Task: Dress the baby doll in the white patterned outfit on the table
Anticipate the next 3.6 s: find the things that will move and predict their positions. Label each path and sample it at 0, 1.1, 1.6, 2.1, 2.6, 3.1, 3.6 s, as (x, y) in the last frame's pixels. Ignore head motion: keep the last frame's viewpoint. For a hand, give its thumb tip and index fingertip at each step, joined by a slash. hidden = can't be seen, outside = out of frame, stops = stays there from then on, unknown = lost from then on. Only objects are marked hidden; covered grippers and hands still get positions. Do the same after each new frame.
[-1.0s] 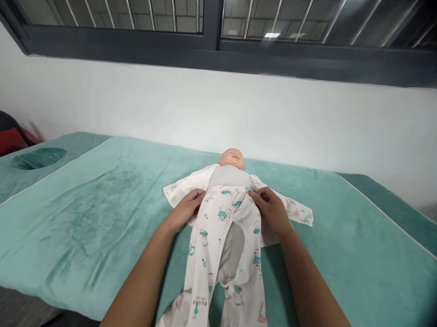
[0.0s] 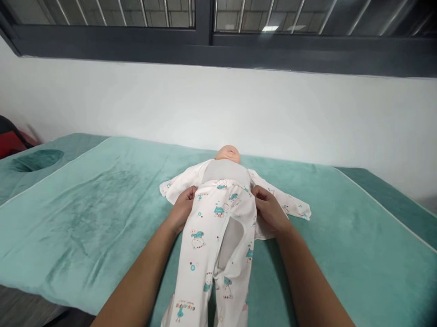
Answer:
white patterned baby pants: (213, 245) (221, 236) (222, 237) (223, 238) (223, 238) (220, 237) (221, 232)
left hand: (207, 199)/(199, 200) (205, 179)/(205, 182) unknown
right hand: (248, 198)/(253, 200) (244, 176)/(247, 183) (246, 193)/(246, 192) (241, 189)/(247, 187) (244, 188)/(247, 185) (250, 179)/(250, 178) (239, 172)/(240, 176)

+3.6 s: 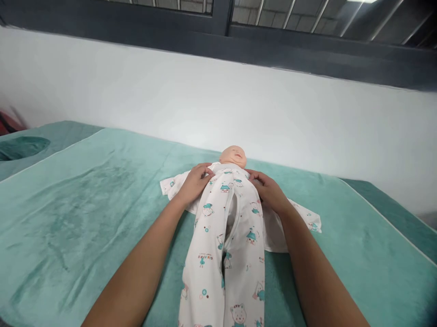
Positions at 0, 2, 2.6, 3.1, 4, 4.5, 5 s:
white patterned baby pants: (225, 243) (235, 283) stops
white patterned baby shirt: (232, 187) (233, 196) (234, 203) (234, 201) (235, 207) (239, 212) (237, 214)
left hand: (212, 175)/(214, 179) (213, 226)/(219, 219) (196, 254)/(200, 259) (184, 204)/(181, 203) (262, 256)/(271, 265) (234, 169)/(239, 168) (242, 170)/(240, 174)
right hand: (249, 179)/(249, 183) (261, 252)/(252, 240) (284, 268)/(269, 266) (291, 224)/(291, 220) (281, 216)/(279, 229) (250, 172)/(256, 182) (252, 169)/(248, 173)

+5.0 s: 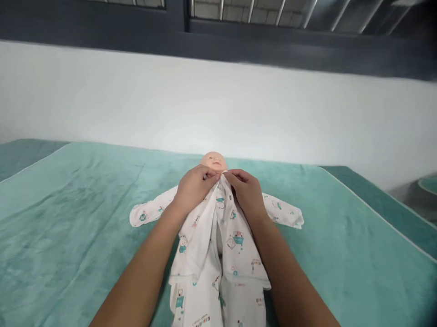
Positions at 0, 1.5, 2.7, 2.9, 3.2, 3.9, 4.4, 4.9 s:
white patterned baby shirt: (220, 223) (216, 229) (215, 230) stops
left hand: (218, 176)/(218, 180) (223, 178)/(220, 174) (214, 199)/(217, 206) (217, 195)/(218, 201) (221, 195)/(219, 199) (221, 194)/(218, 198) (224, 197)/(220, 202) (217, 191)/(217, 189)
right hand: (228, 174)/(225, 178) (219, 187)/(215, 180) (223, 196)/(228, 205) (223, 193)/(226, 203) (224, 192)/(226, 199) (225, 191)/(225, 199) (218, 199)/(225, 194) (219, 201)/(224, 195)

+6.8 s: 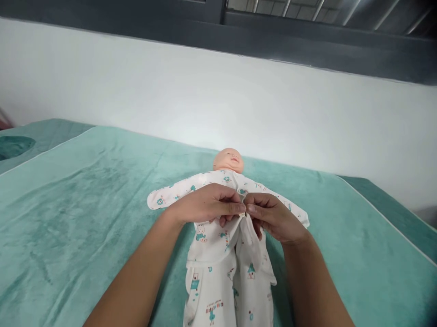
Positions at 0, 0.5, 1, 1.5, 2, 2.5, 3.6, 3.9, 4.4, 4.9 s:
white patterned baby shirt: (231, 219) (230, 219) (230, 219) (230, 220) (230, 219) (230, 218) (229, 207) stops
left hand: (251, 209)/(235, 218) (251, 208)/(234, 218) (238, 210)/(234, 219) (239, 209)/(233, 217) (235, 209)/(234, 214) (230, 212)/(233, 214) (220, 272)/(230, 262) (221, 267)/(226, 254) (221, 271)/(225, 260) (167, 209)/(167, 190)
right hand: (245, 207)/(250, 217) (237, 219)/(247, 214) (236, 216)/(247, 211) (237, 212)/(247, 210) (238, 210)/(248, 209) (235, 213)/(246, 210) (249, 272)/(246, 260) (264, 282)/(262, 291) (268, 293)/(260, 294) (303, 223)/(308, 214)

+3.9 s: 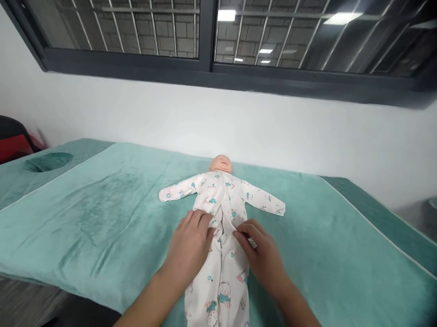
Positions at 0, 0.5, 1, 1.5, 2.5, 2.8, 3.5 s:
white patterned baby pants: (218, 280) (218, 280) (218, 280) (218, 280) hidden hidden (217, 288)
white patterned baby shirt: (221, 200) (220, 203) (218, 203) (219, 203) (226, 211) stops
left hand: (211, 227)/(214, 221) (209, 224)/(212, 220) (174, 199)/(174, 185) (157, 193)/(160, 186) unknown
right hand: (237, 232)/(236, 239) (237, 235)/(232, 236) (274, 206)/(281, 201) (286, 205)/(292, 201) unknown

